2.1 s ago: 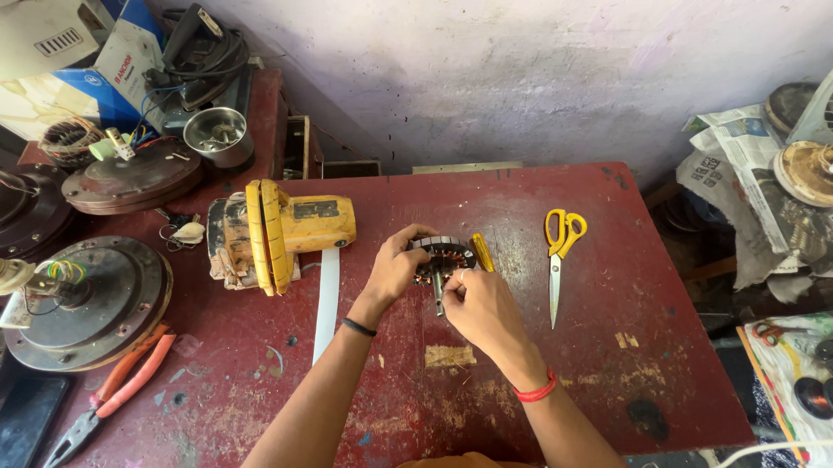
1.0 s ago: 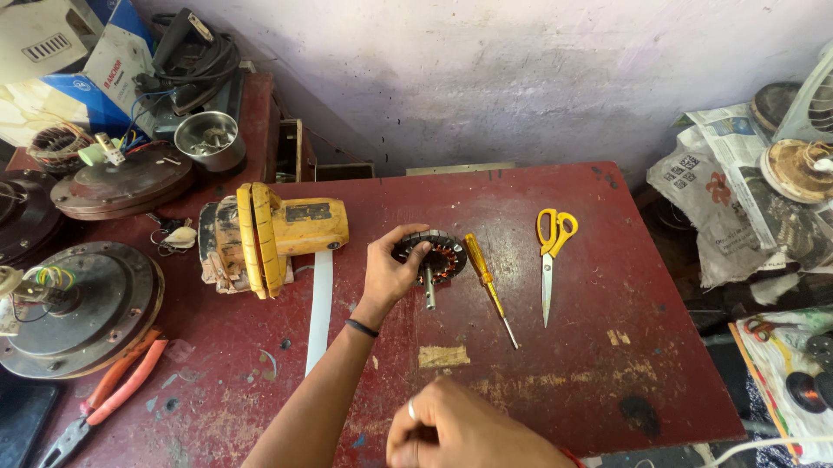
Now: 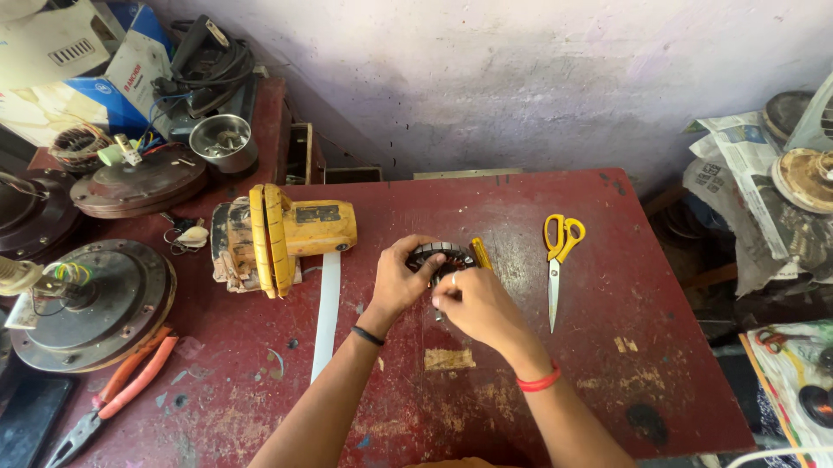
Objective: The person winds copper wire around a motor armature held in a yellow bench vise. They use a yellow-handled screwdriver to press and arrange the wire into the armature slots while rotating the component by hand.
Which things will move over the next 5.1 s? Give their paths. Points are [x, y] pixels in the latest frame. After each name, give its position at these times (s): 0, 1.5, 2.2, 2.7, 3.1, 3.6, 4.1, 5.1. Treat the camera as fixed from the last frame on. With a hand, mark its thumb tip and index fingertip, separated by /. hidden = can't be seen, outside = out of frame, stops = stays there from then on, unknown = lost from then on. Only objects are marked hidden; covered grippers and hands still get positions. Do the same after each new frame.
thin copper wire: hidden hidden hidden [449, 285] hidden hidden hidden [456, 338]
left hand: [443, 258]/[438, 246] [448, 261]/[438, 248] [438, 269]/[441, 252] [430, 255]/[426, 244] [432, 256]/[430, 230] [435, 257]/[433, 241] [425, 251]/[431, 238] [446, 266]/[440, 254]
right hand: [437, 299]/[433, 298] [453, 262]/[457, 253] [454, 273]/[458, 260] [447, 296]/[442, 292] [432, 352]/[421, 355] [402, 462]/[400, 462] [446, 265]/[448, 266] [434, 297]/[440, 311]

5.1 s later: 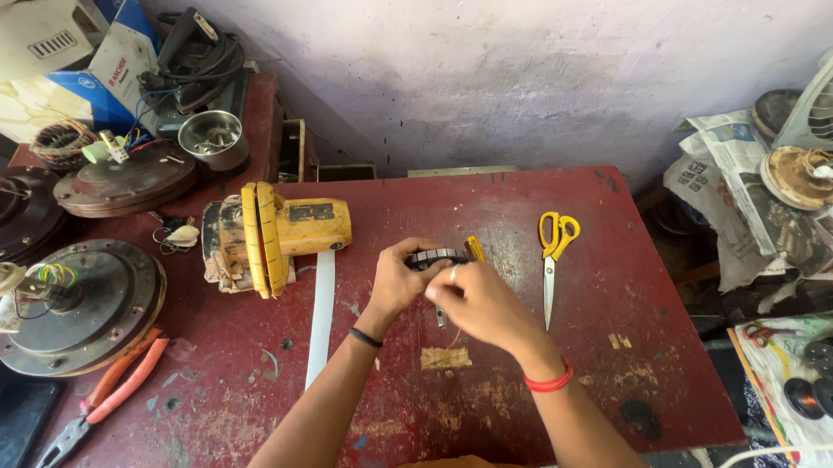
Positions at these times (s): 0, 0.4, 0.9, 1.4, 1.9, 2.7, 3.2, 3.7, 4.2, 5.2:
black round motor armature with shaft: [435, 260] [439, 266] [443, 267] [439, 266] [439, 265] [433, 256] [428, 251] [417, 251] stops
yellow-handled screwdriver: [476, 251] [476, 251] [476, 251] [476, 251] [476, 251] [476, 251] [476, 251] [493, 279] [477, 180] [439, 199]
thin copper wire: [456, 338] hidden hidden hidden hidden hidden hidden [436, 298] stops
left hand: [446, 265]/[440, 254] [442, 269]/[442, 253] [442, 266]/[446, 251] [439, 268]/[439, 251] [442, 272]/[443, 250] [426, 247]/[421, 233] [418, 234]/[421, 228] [394, 235]/[400, 228] [402, 239]/[391, 220] [399, 229]/[402, 229]
right hand: [435, 297]/[440, 311] [454, 245]/[455, 241] [450, 240]/[461, 244] [463, 262]/[463, 253] [457, 275]/[456, 269] [435, 357]/[426, 361] [452, 346]/[446, 344] [504, 310]/[509, 292] [442, 199]/[441, 200] [416, 215]/[413, 217]

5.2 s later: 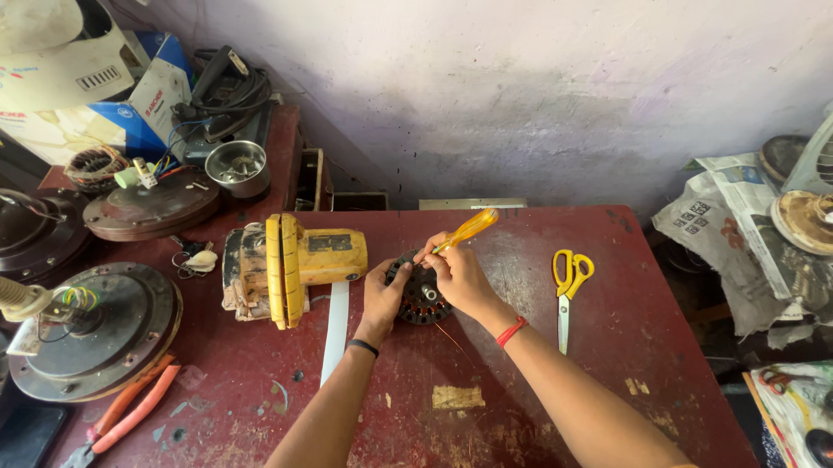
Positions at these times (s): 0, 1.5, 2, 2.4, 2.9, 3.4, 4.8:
black round motor armature with shaft: [422, 290] [440, 294] [446, 337] [435, 354] [435, 354] [446, 348] [458, 308]
yellow-handled screwdriver: [453, 239] [502, 254] [529, 324] [504, 316] [490, 326] [544, 301] [528, 351]
left hand: [409, 264]/[412, 264] [434, 276]/[428, 263] [444, 345]/[437, 324] [423, 362]/[423, 347] [432, 365]/[432, 345] [429, 362]/[438, 343] [455, 302]/[460, 285]
right hand: [428, 252]/[425, 254] [469, 264]/[463, 265] [483, 325]/[473, 321] [461, 333]/[457, 333] [452, 339]/[451, 342] [500, 306]/[490, 313] [440, 356]/[453, 348]

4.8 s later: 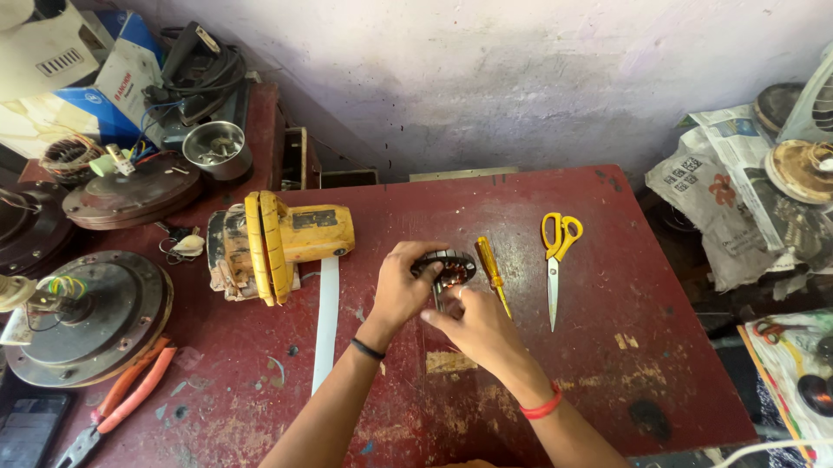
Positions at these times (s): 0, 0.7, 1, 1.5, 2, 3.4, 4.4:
left hand: [440, 264]/[444, 248] [443, 270]/[439, 256] [442, 264]/[432, 249] [439, 262]/[439, 255] [434, 285]/[448, 280] [446, 275]/[435, 261] [438, 270]/[442, 254]
right hand: [428, 317]/[441, 309] [447, 322]/[443, 327] [415, 393]/[416, 397] [442, 280]/[435, 286] [446, 305]/[454, 320] [450, 249]/[458, 249] [452, 288]/[453, 282]

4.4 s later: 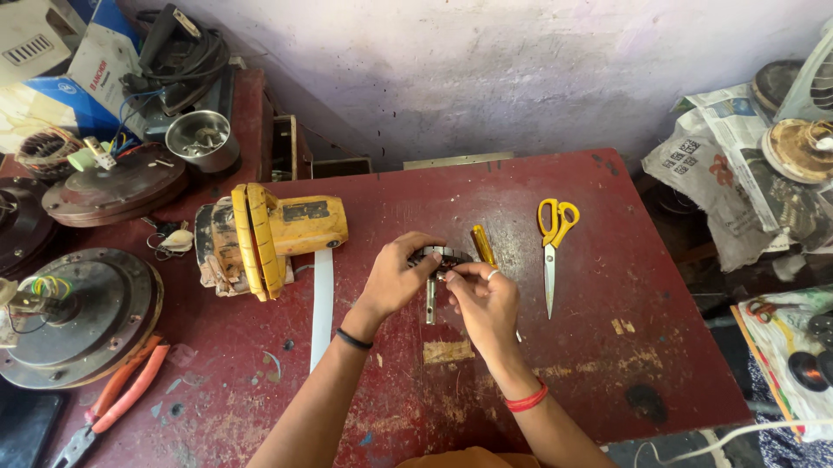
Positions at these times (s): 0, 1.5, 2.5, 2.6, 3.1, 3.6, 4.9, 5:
black round motor armature with shaft: [439, 261] [438, 261] [439, 259] [439, 259] [438, 258] [433, 254] [407, 245] [408, 244]
yellow-handled screwdriver: [485, 250] [485, 250] [485, 250] [485, 250] [485, 250] [485, 250] [466, 237] [463, 234]
left hand: [435, 260]/[439, 244] [433, 271]/[428, 252] [429, 268]/[430, 250] [429, 268]/[430, 252] [433, 266]/[437, 245] [428, 256]/[424, 242] [398, 221]/[400, 221] [398, 222]/[401, 221]
right hand: [450, 279]/[450, 272] [449, 287]/[446, 283] [448, 287]/[447, 282] [449, 292]/[446, 286] [450, 310]/[444, 311] [440, 361]/[434, 364] [491, 268]/[496, 274] [491, 270]/[494, 274]

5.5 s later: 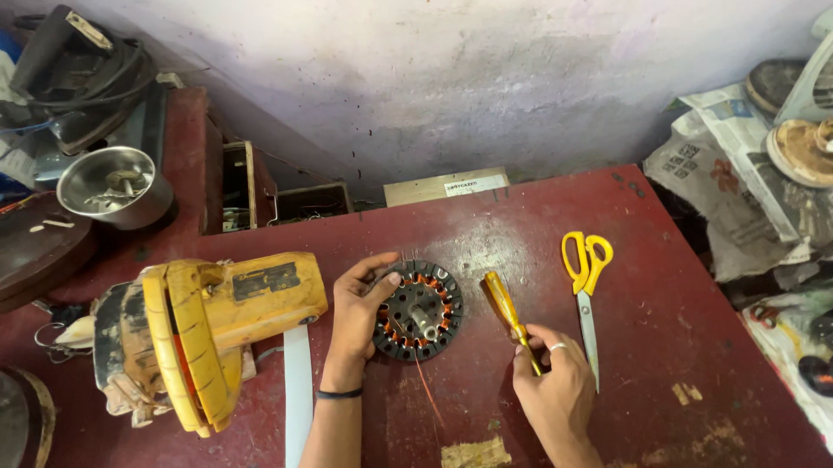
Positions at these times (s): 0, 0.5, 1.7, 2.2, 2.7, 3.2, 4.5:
yellow-handled screwdriver: [513, 322] [526, 178] [443, 209] [444, 248] [454, 207] [454, 196] [483, 208]
right hand: [524, 353]/[533, 331] [511, 198]/[509, 189] [419, 261]/[421, 258] [418, 276]/[419, 271] [420, 255]/[424, 255] [417, 237]/[428, 244] [430, 246]/[439, 246]

